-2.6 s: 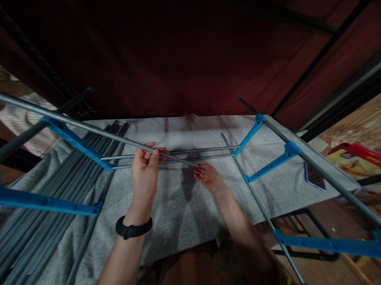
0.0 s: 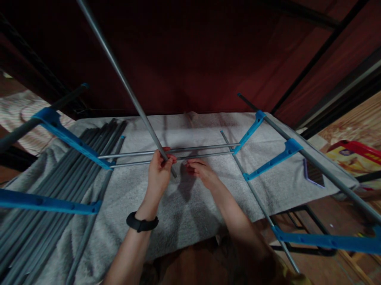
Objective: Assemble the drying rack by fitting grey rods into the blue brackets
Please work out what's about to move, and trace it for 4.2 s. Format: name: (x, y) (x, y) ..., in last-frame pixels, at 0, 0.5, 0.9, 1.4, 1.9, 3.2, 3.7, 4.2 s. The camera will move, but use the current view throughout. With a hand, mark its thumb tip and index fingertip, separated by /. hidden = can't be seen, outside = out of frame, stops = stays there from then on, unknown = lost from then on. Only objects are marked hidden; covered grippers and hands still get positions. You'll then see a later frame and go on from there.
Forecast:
grey metal rod: (132, 97) (172, 89) (192, 102) (189, 137) (182, 157) (181, 163) stops
left hand: (174, 159)/(170, 151) (164, 163)/(164, 158) (152, 167)/(154, 164) (142, 174)/(146, 170) (142, 176)/(145, 176) (169, 171)/(176, 163) stops
right hand: (190, 164)/(189, 162) (201, 156)/(200, 154) (208, 152)/(208, 149) (216, 148)/(216, 144) (221, 145)/(222, 140) (222, 150)/(224, 149) stops

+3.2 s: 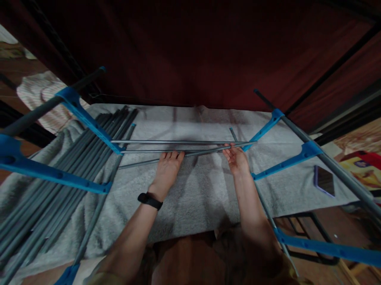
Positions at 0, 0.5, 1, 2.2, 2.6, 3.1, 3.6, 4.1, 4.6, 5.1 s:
grey metal rod: (188, 155) (188, 157) (187, 156) (176, 156) (175, 155) (176, 152) (178, 149) (181, 145) stops
left hand: (176, 161)/(183, 155) (180, 163)/(188, 153) (178, 162)/(186, 154) (169, 160)/(178, 154) (174, 157)/(179, 152) (176, 155)/(178, 151) (178, 153)/(179, 150) (179, 150)/(180, 146) (180, 151)/(182, 147) (181, 151)/(182, 146)
right hand: (231, 147)/(233, 145) (233, 148)/(234, 148) (231, 148)/(233, 148) (231, 149)/(232, 147) (232, 148)/(233, 147) (234, 144)/(235, 144) (236, 139)/(236, 140) (236, 131)/(236, 132) (237, 134)/(238, 134) (238, 134)/(238, 134)

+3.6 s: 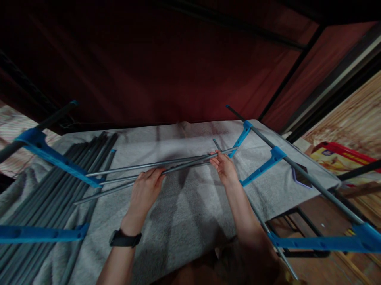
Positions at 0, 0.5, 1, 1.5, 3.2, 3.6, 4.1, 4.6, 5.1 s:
grey metal rod: (163, 172) (166, 168) (169, 169) (169, 168) (166, 150) (167, 151) (169, 152) (169, 151) (166, 154)
left hand: (164, 176)/(166, 171) (164, 172)/(166, 167) (166, 173)/(168, 168) (167, 173)/(168, 167) (158, 156)/(166, 149) (160, 157)/(167, 150) (162, 157)/(168, 150) (103, 160)/(37, 144) (81, 166)/(62, 162)
right hand: (218, 153)/(219, 153) (217, 145)/(217, 146) (219, 148)/(219, 147) (219, 148)/(219, 147) unknown

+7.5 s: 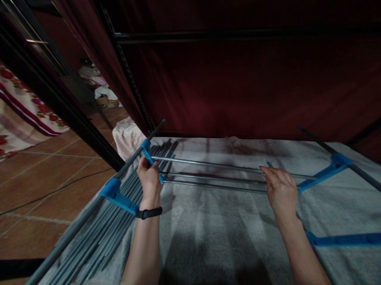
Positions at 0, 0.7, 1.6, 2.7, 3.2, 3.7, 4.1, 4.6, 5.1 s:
left hand: (159, 162)/(152, 154) (159, 163)/(155, 154) (150, 161)/(152, 155) (212, 188)/(216, 182) (215, 186)/(216, 182) stops
right hand: (266, 177)/(261, 167) (263, 177)/(259, 169) (263, 177)/(258, 169) (299, 196)/(303, 188) (291, 196)/(287, 187) (293, 197)/(288, 188) unknown

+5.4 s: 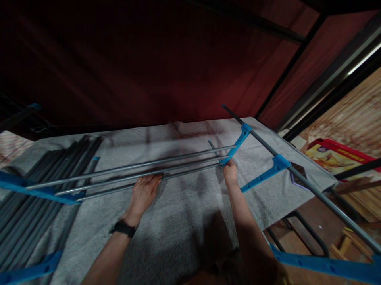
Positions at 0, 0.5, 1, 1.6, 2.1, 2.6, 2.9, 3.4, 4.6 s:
grey metal rod: (152, 162) (152, 162) (152, 162) (152, 162) (158, 162) (158, 164) (160, 161) stops
left hand: (159, 182)/(162, 177) (165, 182)/(162, 180) (165, 182)/(161, 181) (161, 185)/(162, 178) (36, 200)/outside (36, 191)/(43, 188) (36, 188)/(45, 187) (41, 188)/(47, 188) (34, 192)/(36, 183)
right hand: (224, 167)/(222, 161) (223, 169)/(222, 164) (223, 169)/(222, 163) (223, 163)/(229, 158) (204, 161)/(200, 150) (193, 161)/(191, 153) stops

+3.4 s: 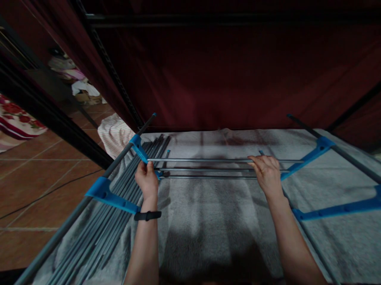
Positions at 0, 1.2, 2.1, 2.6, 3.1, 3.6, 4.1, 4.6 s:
right hand: (250, 165)/(247, 158) (250, 165)/(247, 159) (250, 165)/(247, 158) (251, 166)/(248, 159) (250, 165)/(247, 159) (249, 166)/(245, 160) (251, 163)/(247, 155) (261, 163)/(255, 154)

